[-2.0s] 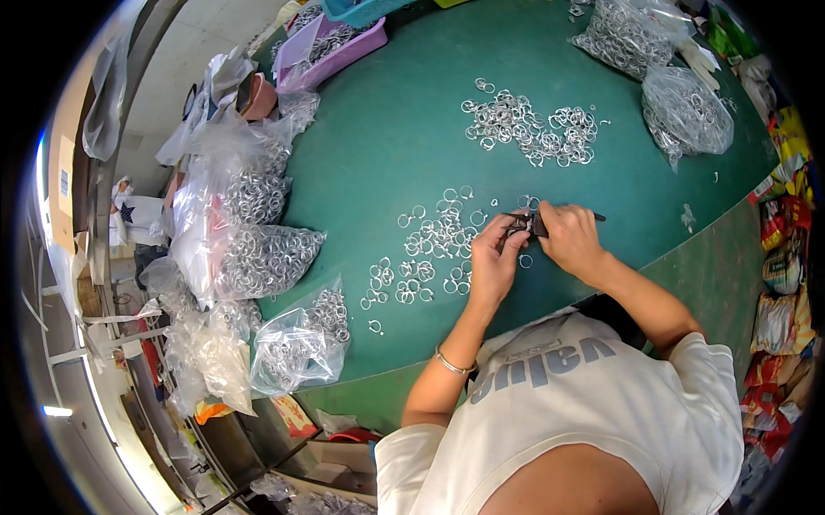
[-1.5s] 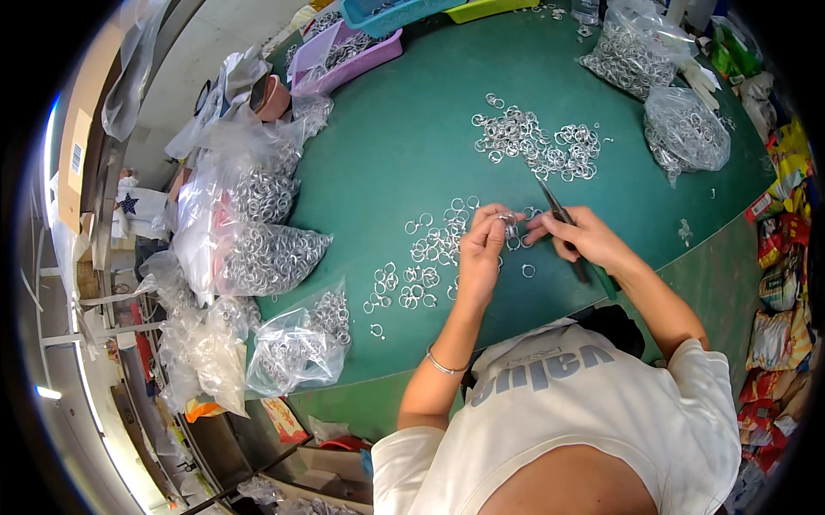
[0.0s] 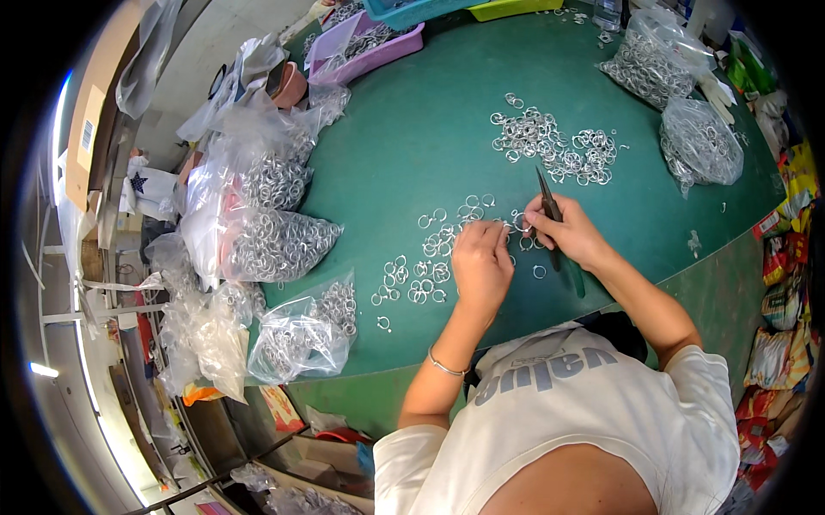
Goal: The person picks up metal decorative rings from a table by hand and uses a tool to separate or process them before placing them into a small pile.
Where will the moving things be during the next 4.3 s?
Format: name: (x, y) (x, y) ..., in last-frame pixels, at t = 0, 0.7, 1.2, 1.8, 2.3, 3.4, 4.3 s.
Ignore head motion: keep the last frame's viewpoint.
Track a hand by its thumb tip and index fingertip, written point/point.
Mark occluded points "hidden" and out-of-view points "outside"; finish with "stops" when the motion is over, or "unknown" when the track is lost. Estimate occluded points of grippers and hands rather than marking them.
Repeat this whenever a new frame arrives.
needle-nose pliers with green handle: (552, 210) (562, 220) (554, 208) (525, 221) (589, 199) (639, 126) (637, 124)
heap of tangled metal rings: (554, 144) (554, 144) (554, 144) (554, 144) (554, 144) (569, 155) (584, 146)
left hand: (503, 232)/(503, 226) (523, 231)/(531, 239) (500, 235)/(494, 230) (275, 282)/(278, 278) (214, 280)/(206, 277) (523, 100)/(525, 92) (567, 107)/(564, 88)
right hand: (526, 216)/(528, 220) (538, 216)/(543, 217) (531, 210)/(535, 212) (508, 231)/(505, 227) (574, 199)/(577, 193) (618, 127)/(613, 130) (614, 123)/(618, 133)

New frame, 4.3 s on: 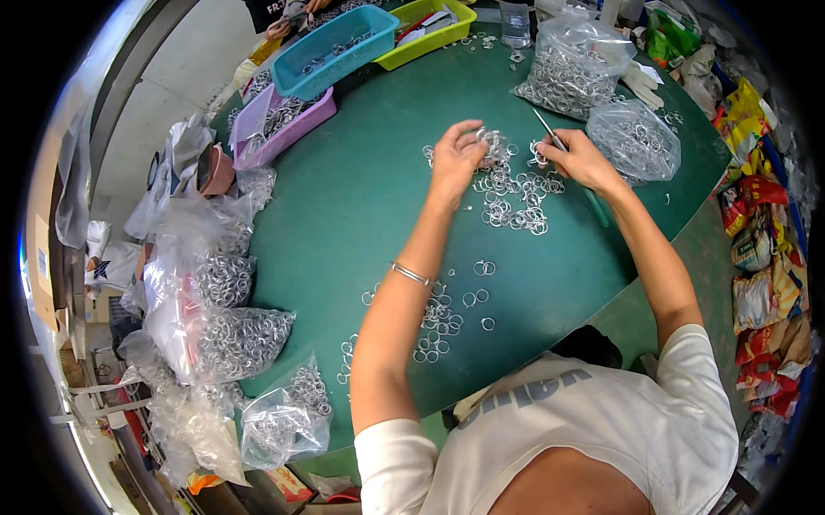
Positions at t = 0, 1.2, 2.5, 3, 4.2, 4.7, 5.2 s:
needle-nose pliers with green handle: (561, 145) (559, 169) (528, 199) (492, 260) (513, 235) (473, 201) (516, 210)
tangled bunch of metal rings: hidden hidden (448, 196) (448, 196) (448, 196) (449, 201) (490, 219)
left hand: (486, 148)/(481, 128) (494, 294)/(489, 268) (500, 268)/(506, 248) (461, 324)/(446, 292) (474, 318)/(463, 288) (444, 291)/(424, 263) (500, 234)/(489, 202)
right hand: (537, 152)/(543, 160) (530, 179)/(536, 182) (517, 212)/(520, 197) (487, 270)/(485, 254) (504, 243)/(501, 235) (460, 210)/(459, 192) (499, 230)/(502, 217)

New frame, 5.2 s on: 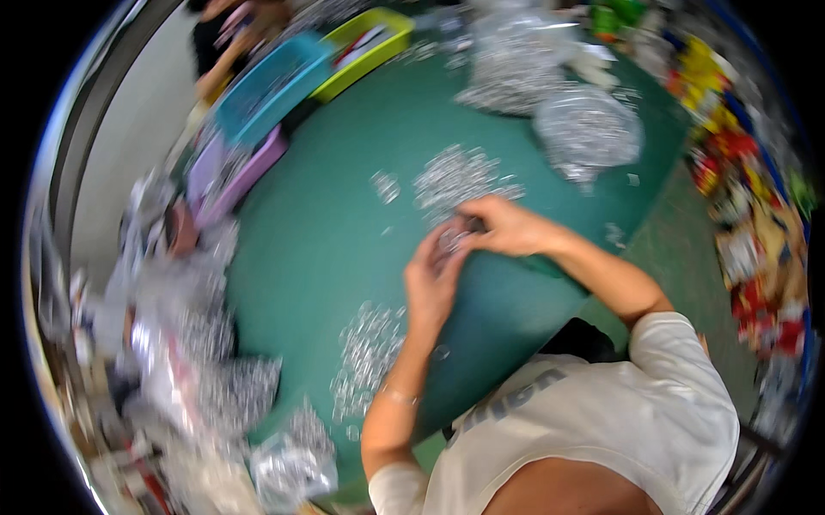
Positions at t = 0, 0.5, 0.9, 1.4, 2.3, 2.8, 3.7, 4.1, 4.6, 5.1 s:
needle-nose pliers with green handle: (477, 224) (489, 228) hidden hidden (483, 271) (474, 278) (459, 308) (473, 307) (472, 307) (473, 297)
tangled bunch of metal rings: (451, 239) (468, 237) (480, 235) (494, 234) (453, 307) (438, 308) (443, 311) stops
left hand: (464, 252)/(448, 221) (494, 262)/(490, 240) (520, 267)/(519, 238) (492, 239)/(488, 234) (423, 304)/(427, 294) (446, 310)/(444, 296) (448, 318)/(429, 296) (460, 322)/(446, 300) (458, 320)/(450, 301) (441, 312)/(444, 299)
right hand: (463, 248)/(464, 234) (483, 240)/(490, 235) (467, 227)/(471, 219) (484, 251)/(486, 237) (460, 291)/(459, 290) (446, 296)/(448, 299) (458, 315)/(454, 299) (483, 313)/(481, 301) (483, 311)/(484, 302) (452, 312)/(453, 308)

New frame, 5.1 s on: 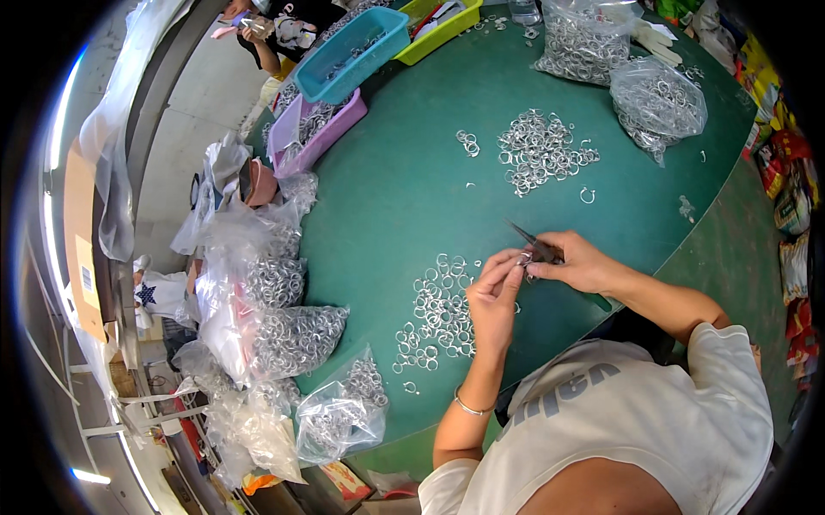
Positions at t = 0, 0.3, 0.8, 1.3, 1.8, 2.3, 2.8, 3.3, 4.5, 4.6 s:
needle-nose pliers with green handle: (548, 252) (552, 250) (550, 249) (545, 231) (549, 235) (553, 228) (550, 238) (554, 229) (542, 264) (542, 264)
tangled bunch of metal rings: (525, 260) (519, 264) (539, 287) (537, 262) (523, 260) (524, 255) (523, 255) (529, 253) (528, 268) (528, 268)
left hand: (515, 264)/(519, 252) (512, 272)/(513, 266) (517, 282)/(523, 283) (510, 266)/(504, 254) (510, 262)/(513, 257) (513, 265)/(512, 259) (505, 254)/(513, 248) (526, 259)/(528, 243) (539, 279)/(526, 255) (540, 279)/(526, 256)
right hand: (526, 265)/(527, 263) (532, 259)/(530, 253) (536, 274)/(537, 270) (530, 250)/(534, 254) (524, 259)/(528, 253) (531, 248)/(535, 247) (532, 259)/(534, 251) (535, 248)/(541, 243) (545, 269)/(544, 253) (545, 268)/(544, 253)

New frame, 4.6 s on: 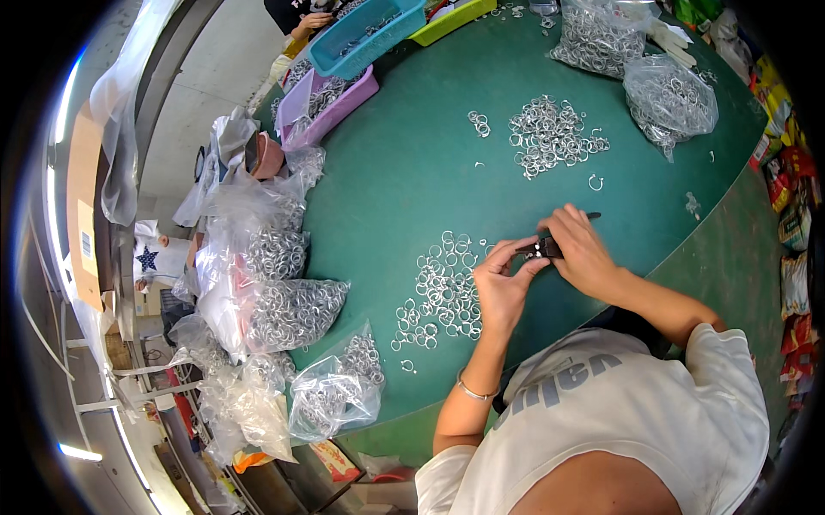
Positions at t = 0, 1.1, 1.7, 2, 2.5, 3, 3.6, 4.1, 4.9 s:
needle-nose pliers with green handle: (548, 247) (558, 236) (561, 221) (564, 220) (550, 215) (547, 221) (539, 227) stops
tangled bunch of metal rings: (534, 250) (528, 242) (534, 242) (538, 238) (527, 239) (521, 244) (510, 246) stops
left hand: (545, 261)/(533, 237) (514, 249)/(515, 238) (522, 257)/(523, 241) (509, 248)/(507, 243) (503, 244)/(512, 240) (511, 246)/(514, 238) (496, 249)/(501, 237) (499, 247)/(507, 238) (510, 252)/(504, 247)
right hand: (550, 251)/(550, 235) (532, 246)/(524, 241) (536, 234)/(537, 234) (538, 231)/(536, 231) (528, 227)/(527, 230) (526, 236)/(521, 237) (520, 238)/(521, 237) stops

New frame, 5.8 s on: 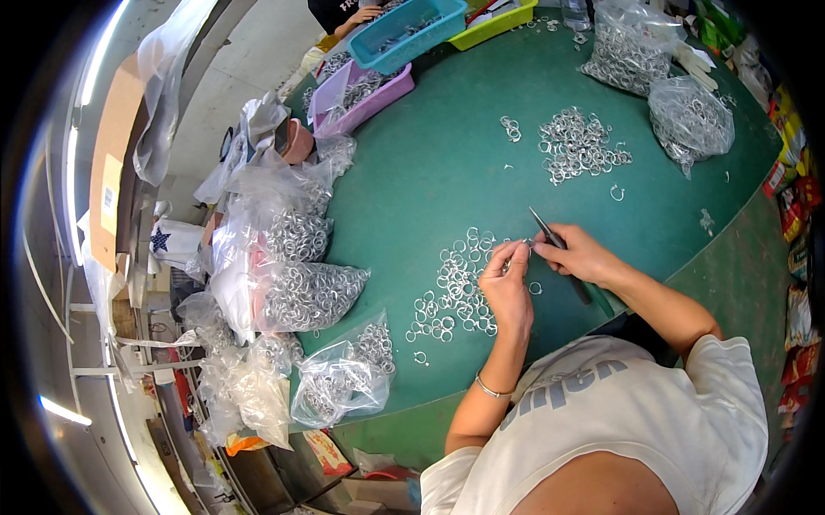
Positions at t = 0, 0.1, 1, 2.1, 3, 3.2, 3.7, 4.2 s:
needle-nose pliers with green handle: (557, 241) (561, 241) (552, 254) (559, 258) (573, 238) (573, 235) (551, 241) (547, 245)
tangled bunch of metal rings: (526, 246) (522, 244) (533, 248) (540, 259) (545, 248) (551, 249) hidden hidden
left hand: (524, 249)/(520, 242) (519, 246)/(515, 238) (536, 255)/(533, 249) (550, 266)/(547, 243) (533, 248)/(541, 241) (534, 251)/(538, 241) (496, 260)/(489, 243) (502, 245)/(505, 224)
right hand: (537, 247)/(542, 251) (540, 249)/(551, 246) (546, 264)/(553, 248) (563, 266)/(568, 254) (557, 244)/(557, 257) (554, 241)/(554, 247) (540, 249)/(549, 248) (526, 257)/(528, 256)

